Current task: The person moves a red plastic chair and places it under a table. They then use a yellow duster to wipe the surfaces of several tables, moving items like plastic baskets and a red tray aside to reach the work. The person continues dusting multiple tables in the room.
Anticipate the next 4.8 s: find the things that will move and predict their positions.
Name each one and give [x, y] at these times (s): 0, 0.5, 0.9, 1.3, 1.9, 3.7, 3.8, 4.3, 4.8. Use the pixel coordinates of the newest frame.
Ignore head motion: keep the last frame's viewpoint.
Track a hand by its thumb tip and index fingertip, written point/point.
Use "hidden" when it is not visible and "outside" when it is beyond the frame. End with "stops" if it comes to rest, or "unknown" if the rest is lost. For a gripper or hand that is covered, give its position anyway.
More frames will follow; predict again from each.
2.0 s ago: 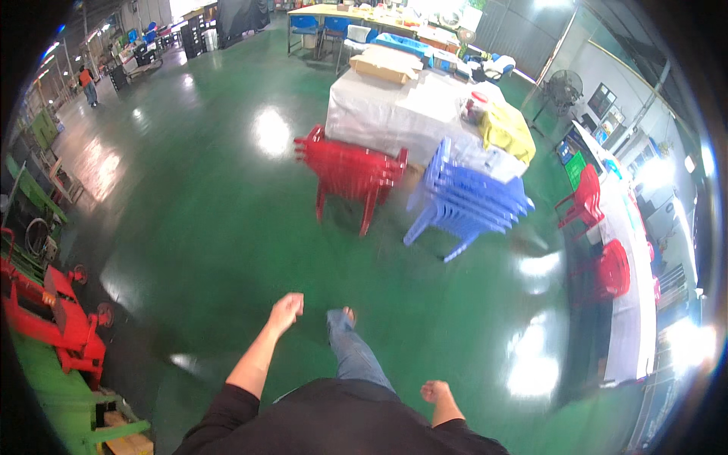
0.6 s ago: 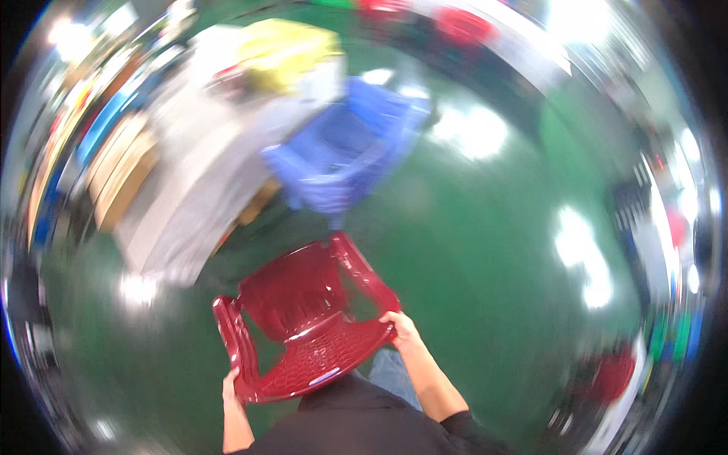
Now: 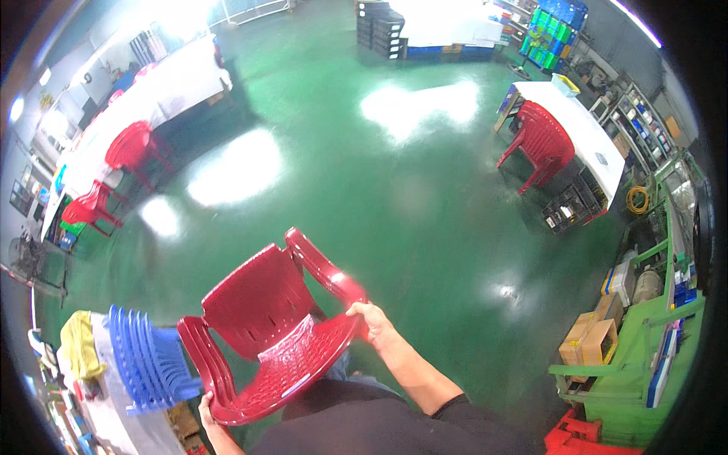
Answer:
stack of red plastic chairs: [276, 336] [400, 103] [434, 51] [433, 31] [466, 19] [585, 86] [587, 90] [593, 109] [595, 116]
left hand: [209, 392]/[215, 382] [314, 125]/[319, 129] [373, 61]/[377, 64] [385, 35]/[388, 38] [435, 21]/[438, 24] [585, 81]/[584, 82] [590, 87]/[589, 89] [605, 120]/[603, 121] [603, 116]/[605, 122]
right hand: [349, 310]/[349, 303] [467, 132]/[464, 132] [478, 68]/[477, 71] [467, 43]/[465, 44] [488, 25]/[486, 26] [577, 86]/[577, 88] [577, 85]/[577, 89] [581, 94]/[581, 96] [585, 105]/[584, 106]

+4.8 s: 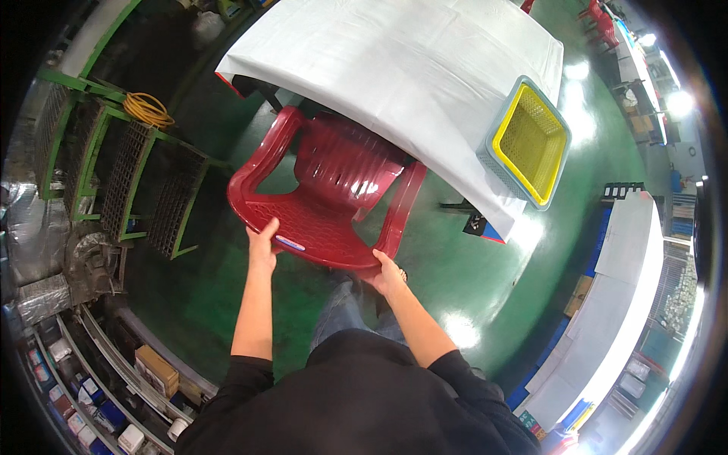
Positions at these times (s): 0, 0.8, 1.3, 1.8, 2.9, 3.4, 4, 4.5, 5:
left hand: [272, 220]/[258, 209] [411, 212]/[403, 192] [594, 151]/[594, 139] [611, 124]/[606, 126] [599, 45]/[598, 47] [574, 17]/[575, 18] outside outside outside
right hand: [372, 252]/[371, 250] [512, 275]/[505, 269] [567, 247]/[565, 246] [599, 222]/[599, 225] [617, 100]/[617, 102] [608, 51]/[609, 53] [596, 14]/[595, 14] [591, 15]/[591, 16] outside

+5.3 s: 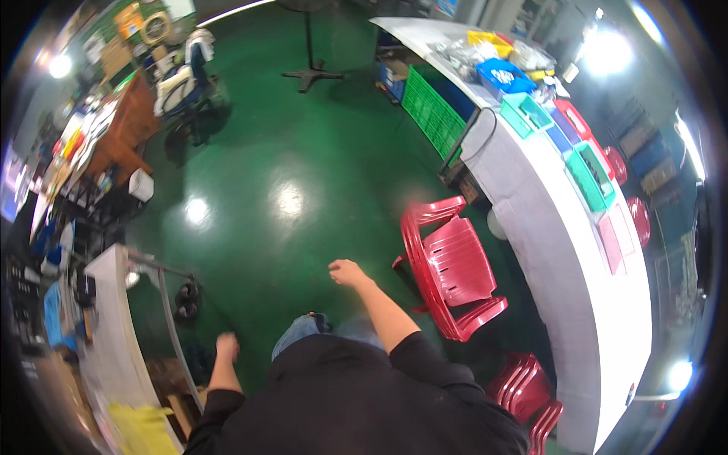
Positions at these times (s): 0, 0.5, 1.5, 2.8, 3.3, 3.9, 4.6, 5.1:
yellow duster: [544, 74] [544, 74] [544, 74] [398, 35] [322, 71] [224, 183] [144, 319] [215, 331]
left hand: [238, 339]/[238, 340] [300, 152]/[298, 157] [397, 72]/[396, 74] [415, 21]/[403, 14] [334, 47]/[317, 34] [234, 106]/[208, 97] [126, 238]/[113, 226] [110, 352]/[104, 364]
right hand: [331, 274]/[330, 267] [375, 138]/[372, 140] [529, 82]/[538, 85] [439, 20]/[440, 12] outside/[322, 0] [236, 84]/[229, 86] [126, 229]/[128, 232] [145, 303]/[147, 303]

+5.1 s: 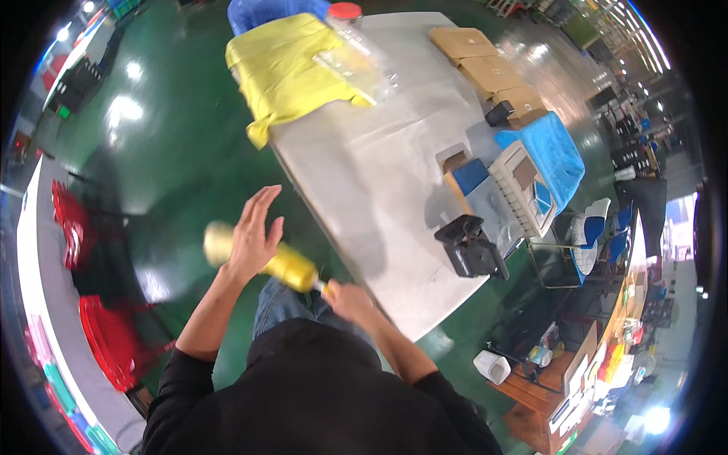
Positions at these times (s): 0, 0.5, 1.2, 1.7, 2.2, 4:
yellow duster: [284, 264] [449, 151] [421, 93] [381, 42] [385, 31] [399, 45]
clear jar with red lid: [345, 18] [345, 18] [345, 18] [345, 18] [345, 18] outside
left hand: [276, 218]/[275, 188] [287, 66]/[296, 54] [291, 46]/[298, 40] [300, 36]/[307, 32] [291, 32]/[296, 24] outside
right hand: [330, 292]/[339, 288] [424, 171]/[430, 175] [412, 100]/[418, 102] [391, 51]/[393, 53] [396, 40]/[398, 41] [441, 52]/[447, 53]

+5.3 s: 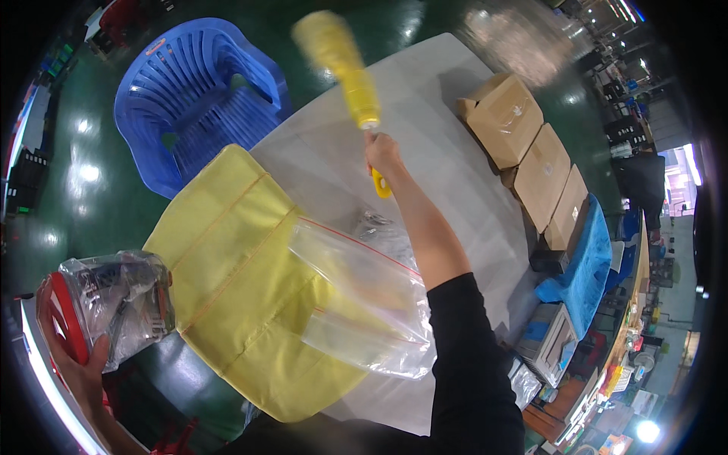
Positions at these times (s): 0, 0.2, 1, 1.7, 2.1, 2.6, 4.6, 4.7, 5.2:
yellow duster: [355, 89] [366, 110] [387, 85] [484, 317] [416, 171] [476, 262] [404, 440] [427, 435] [412, 429]
clear jar with red lid: [111, 309] [111, 315] [120, 303] [133, 272] [104, 285] [297, 120] [372, 179] stops
black handheld device: [490, 424] [490, 424] [490, 424] [490, 424] [490, 424] [490, 424] [503, 445] [520, 450] [536, 392]
left hand: [100, 335]/[47, 285] [110, 340]/[53, 290] [113, 331]/[63, 280] [117, 301]/[68, 247] [97, 313]/[43, 258] [288, 110]/[270, 19] [522, 442]/[535, 434] [541, 444]/[555, 434] [569, 375]/[578, 361]
right hand: [368, 134]/[367, 153] [367, 152]/[368, 170] [409, 120]/[409, 137] [446, 362]/[435, 371] [433, 230]/[437, 245] [461, 320]/[454, 327] outside outside outside

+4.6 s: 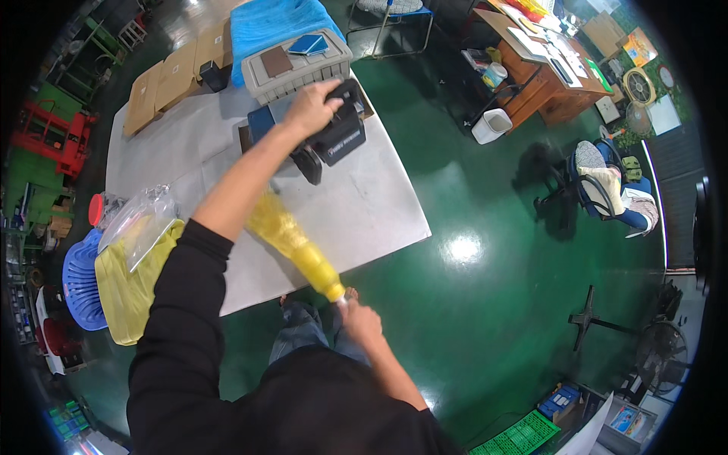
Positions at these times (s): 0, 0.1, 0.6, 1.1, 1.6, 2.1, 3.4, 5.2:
yellow duster: [307, 256] [330, 228] [319, 241] [329, 168] [314, 86] [329, 50] [392, 201] [198, 314]
black handheld device: [332, 131] [310, 108] [181, 122] [206, 106] [230, 98] [225, 90] stops
left hand: [341, 101]/[341, 80] [312, 72]/[308, 51] [176, 87]/[178, 76] [202, 91]/[202, 77] [230, 79]/[231, 66] [222, 79]/[216, 65] [177, 279]/[177, 272] [260, 411]/[256, 406]
right hand: [342, 304]/[352, 311] [373, 287]/[381, 294] [380, 306]/[387, 312] [355, 257]/[353, 273] [336, 158]/[339, 175] [350, 90]/[351, 111] [414, 266]/[418, 276] [254, 334]/[273, 331]

